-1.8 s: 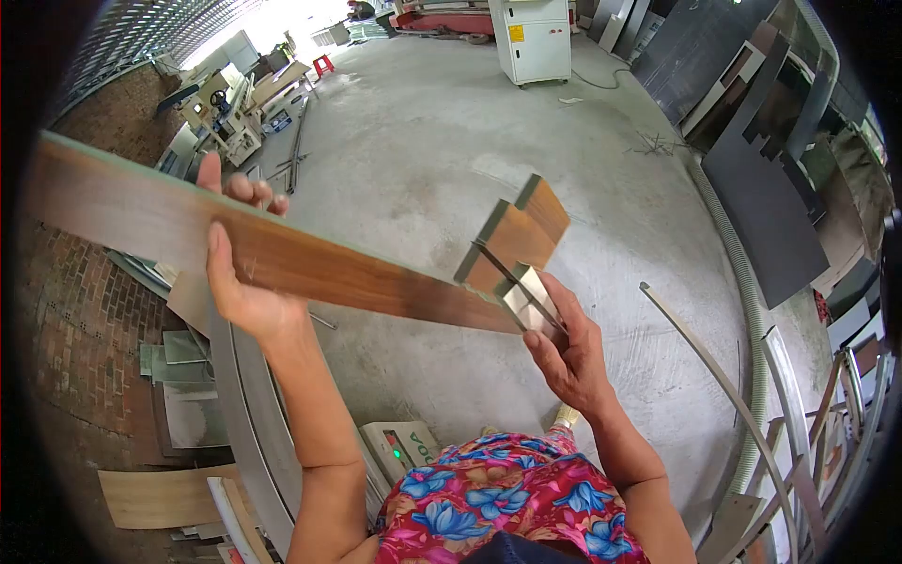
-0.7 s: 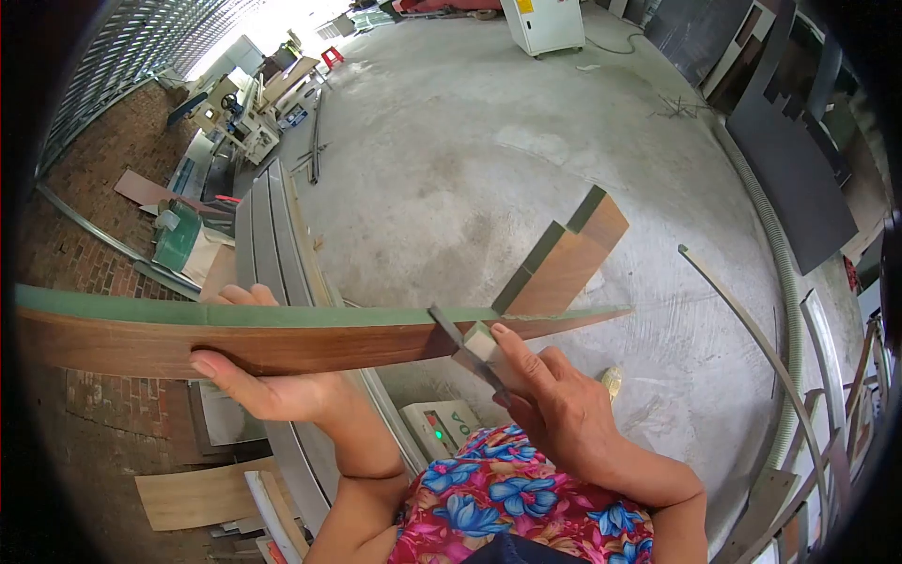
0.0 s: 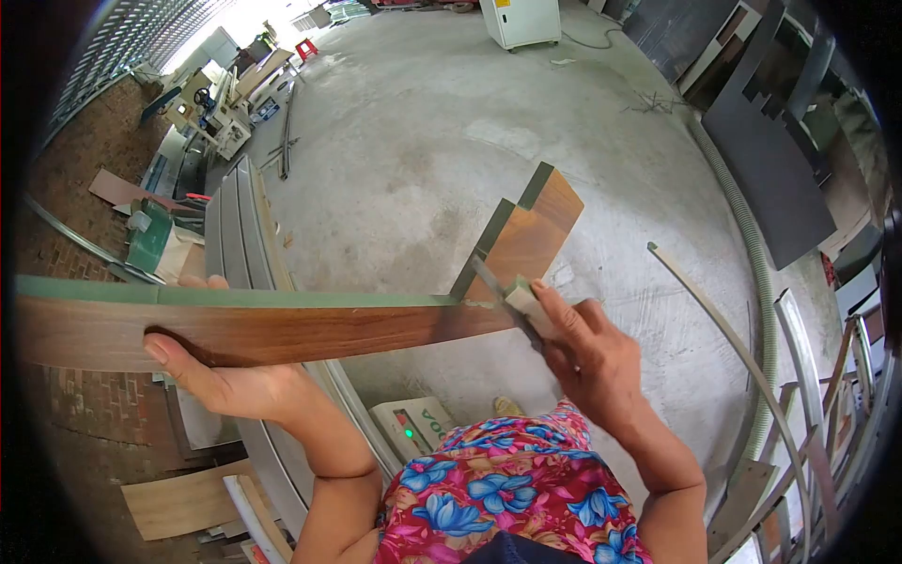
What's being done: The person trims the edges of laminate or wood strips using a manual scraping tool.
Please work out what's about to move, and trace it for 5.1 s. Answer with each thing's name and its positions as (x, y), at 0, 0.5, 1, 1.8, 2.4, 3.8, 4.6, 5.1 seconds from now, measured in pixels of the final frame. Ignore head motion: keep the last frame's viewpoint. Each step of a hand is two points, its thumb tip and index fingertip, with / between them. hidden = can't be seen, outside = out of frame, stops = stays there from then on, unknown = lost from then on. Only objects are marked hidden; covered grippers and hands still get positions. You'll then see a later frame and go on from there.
scraper with metal blade and pale green block handle: (524, 306) (555, 284) (659, 157) (554, 284) (587, 277) (632, 265) (589, 390) (557, 316)
long wood-grain strip with stepped side panel: (430, 321) (453, 298) (478, 300) (442, 277) (428, 271) (580, 202) (530, 347) (448, 320)
left hand: (143, 350)/(154, 294) (133, 312)/(169, 249) (139, 315)/(162, 248) (170, 166)/(188, 144) (274, 62)/(270, 70) (402, 23)/(420, 54) unknown
right hand: (548, 348)/(540, 289) (603, 304)/(556, 272) (668, 202)/(667, 137) (566, 313)/(568, 276) (594, 294)/(595, 274) (618, 270)/(630, 254) (597, 374)/(584, 379) (542, 303)/(543, 307)

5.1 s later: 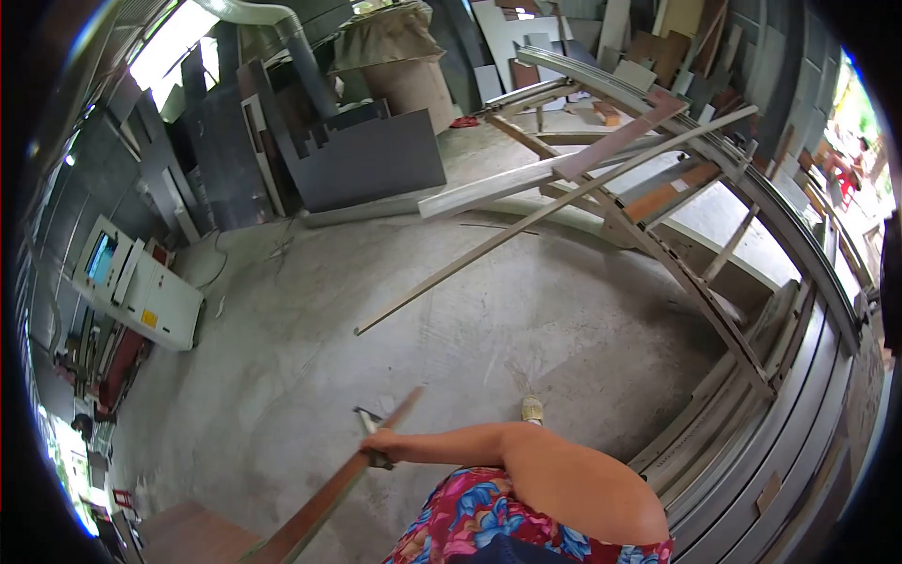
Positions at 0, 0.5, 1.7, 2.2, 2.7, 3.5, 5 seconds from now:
scraper with metal blade and pale green block handle: (374, 437) (252, 278) (634, 85) (614, 96) (615, 89) (649, 133) (447, 201)
long wood-grain strip with stepped side panel: (303, 525) (173, 409) (533, 94) (537, 94) (555, 90) (556, 98) (508, 108)
reddish-brown laminate strip with hooked, notched end: (620, 137) (620, 137) (620, 137) (620, 137) (620, 137) (620, 137) (421, 247)
left hand: (114, 532)/(107, 509) (133, 542)/(119, 517) (430, 150)/(406, 147) (482, 129)/(469, 131) (494, 155)/(497, 160) (496, 138)/(493, 155) (456, 388)/(400, 369)
right hand: (358, 446)/(364, 446) (230, 285)/(239, 269) (622, 80)/(627, 78) (606, 88)/(612, 86) (606, 85)/(608, 85) (638, 130)/(641, 130) (444, 216)/(420, 215)

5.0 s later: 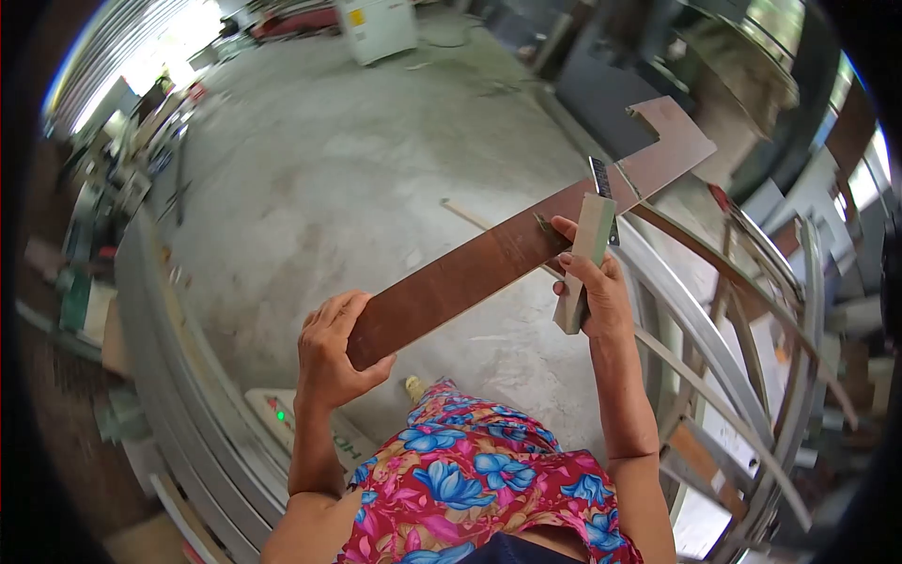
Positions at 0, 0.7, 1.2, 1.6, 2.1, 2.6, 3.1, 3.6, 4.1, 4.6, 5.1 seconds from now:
scraper with metal blade and pale green block handle: (588, 251) (337, 277) (309, 306) (226, 388) (201, 460) (196, 469) (200, 495) (164, 436) (148, 376) (147, 334) (141, 418)
reddish-brown laminate strip with hooked, notched end: (514, 250) (299, 309) (291, 346) (229, 424) (222, 489) (220, 493) (191, 495) (179, 475) (169, 456) (171, 448) (172, 487)
left hand: (385, 356)/(370, 298) (265, 388)/(243, 367) (294, 440)/(263, 430) (307, 533)/(269, 534) (292, 558)/(276, 561) (263, 552)/(265, 552) (214, 551)/(228, 546) (198, 548)/(215, 545) (186, 550)/(207, 549) (186, 550)/(208, 551) (186, 550)/(197, 556)
right hand: (564, 258)/(559, 226) (327, 285)/(323, 282) (301, 320)/(297, 320) (228, 407)/(218, 403) (210, 477)/(205, 468) (208, 481)/(196, 467) (207, 480)/(185, 495) (171, 421)/(152, 433) (158, 369)/(137, 371) (152, 331)/(139, 330) (149, 427)/(134, 412)

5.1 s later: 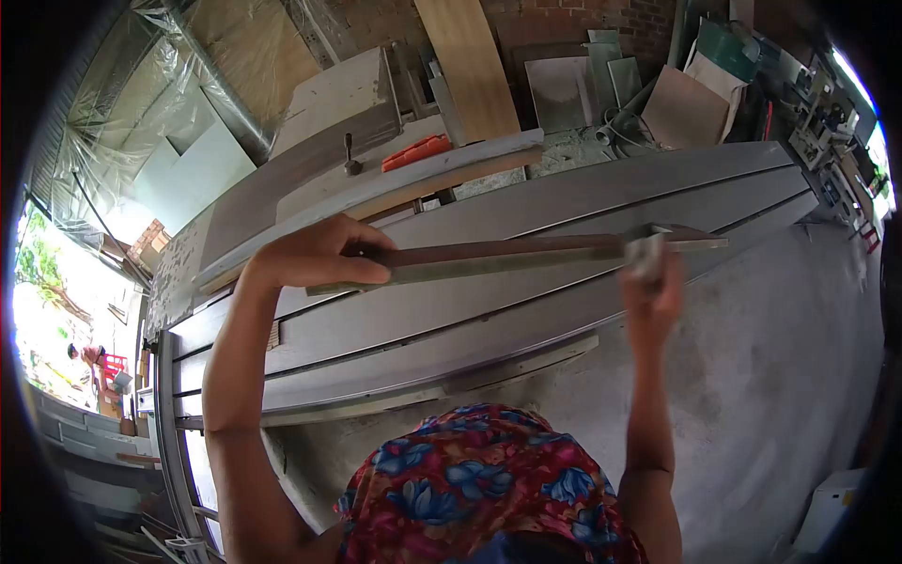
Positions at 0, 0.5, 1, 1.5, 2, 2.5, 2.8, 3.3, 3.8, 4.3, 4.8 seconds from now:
scraper with metal blade and pale green block handle: (645, 257) (492, 310) (477, 291) (465, 331) (444, 303) (652, 249) (699, 240) (710, 229) (512, 219) (244, 318) (620, 239)
reddish-brown laminate strip with hooked, notched end: (521, 254) (489, 288) (466, 283) (475, 263) (506, 259) (558, 212) (566, 199) (547, 197) (525, 205) (520, 223) (535, 195)
left hand: (386, 280)/(387, 254) (382, 313)/(385, 252) (333, 311)/(318, 229) (356, 264)/(338, 234) (353, 257)/(337, 239) (333, 214)/(328, 203) (322, 204)/(318, 198) (321, 209)/(319, 212) (336, 211)/(332, 204) (321, 228)/(315, 217) (331, 209)/(329, 210)
right hand: (627, 272)/(659, 240) (475, 316)/(500, 278) (460, 301)/(485, 268) (451, 333)/(483, 310) (466, 326)/(461, 296) (654, 268)/(672, 241) (699, 255)/(711, 234) (713, 235)/(720, 224) (520, 244)/(534, 208) (252, 346)/(253, 314) (621, 220)/(600, 219)

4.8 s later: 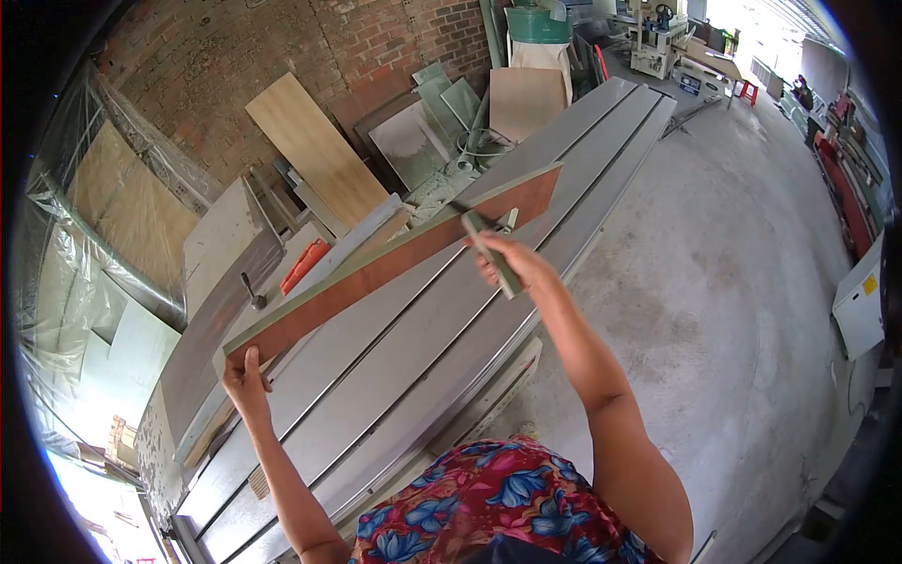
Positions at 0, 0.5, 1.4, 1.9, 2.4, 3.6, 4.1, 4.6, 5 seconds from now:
scraper with metal blade and pale green block handle: (490, 251) (622, 147) (494, 241) (330, 304) (212, 385) (541, 230) (497, 263) (217, 532) (574, 260)
reddish-brown laminate strip with hooked, notched end: (402, 257) (414, 245) (368, 247) (293, 305) (330, 322) (389, 287) (371, 298) (376, 302) (380, 310)
left hand: (250, 346)/(250, 348) (250, 343)/(249, 345) (195, 274)/(192, 260) (172, 347)/(160, 315) (189, 378)/(172, 348) (160, 372)/(147, 346) (175, 379)/(157, 354) (202, 386)/(189, 367) (207, 397)/(192, 370)
right hand: (482, 236)/(467, 245) (614, 134)/(610, 137) (492, 230)/(483, 234) (345, 336)/(345, 273) (256, 410)/(214, 364) (541, 246)/(546, 224) (505, 278)/(508, 244) (272, 530)/(206, 492) (572, 245)/(570, 246)

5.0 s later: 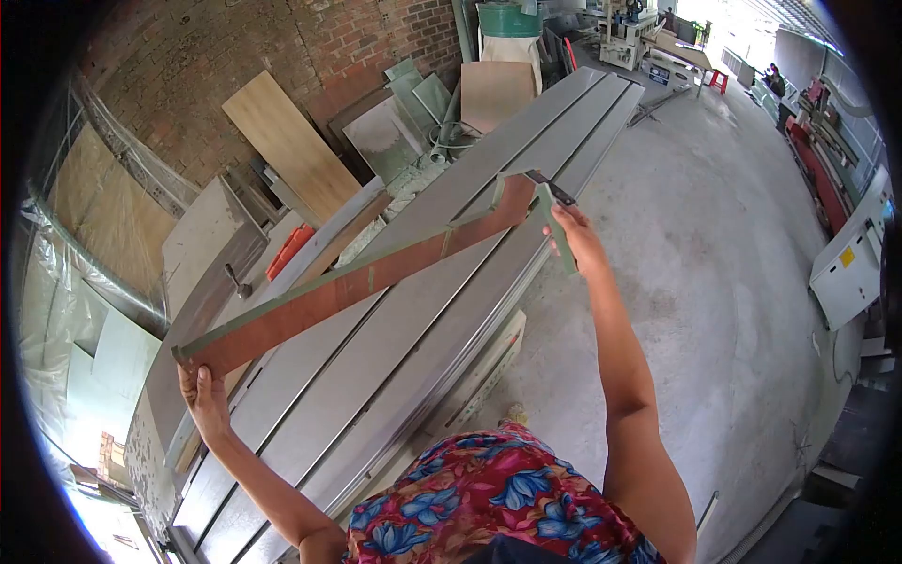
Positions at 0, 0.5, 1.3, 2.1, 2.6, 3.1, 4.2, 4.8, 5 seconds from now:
scraper with metal blade and pale green block handle: (555, 219) (553, 194) (510, 193) (502, 290) (514, 282) (444, 259) (481, 212) (338, 345) (355, 330)
reddish-brown laminate strip with hooked, notched end: (374, 275) (388, 277) (381, 276) (376, 261) (376, 282) (359, 247) (334, 258) (321, 275) (323, 268)
left hand: (201, 372)/(185, 345) (192, 387)/(181, 365) (187, 381)/(167, 360) (200, 361)/(174, 327) (223, 399)/(208, 352) (150, 390)/(144, 357) (177, 398)/(172, 388) (222, 383)/(171, 381) (223, 377)/(171, 376)
right hand: (553, 203)/(551, 207) (550, 176)/(545, 189) (527, 204)/(514, 180) (501, 303)/(501, 278) (511, 293)/(519, 261) (445, 248)/(428, 253) (476, 203)/(478, 196) (350, 349)/(328, 348) (360, 325)/(332, 317)

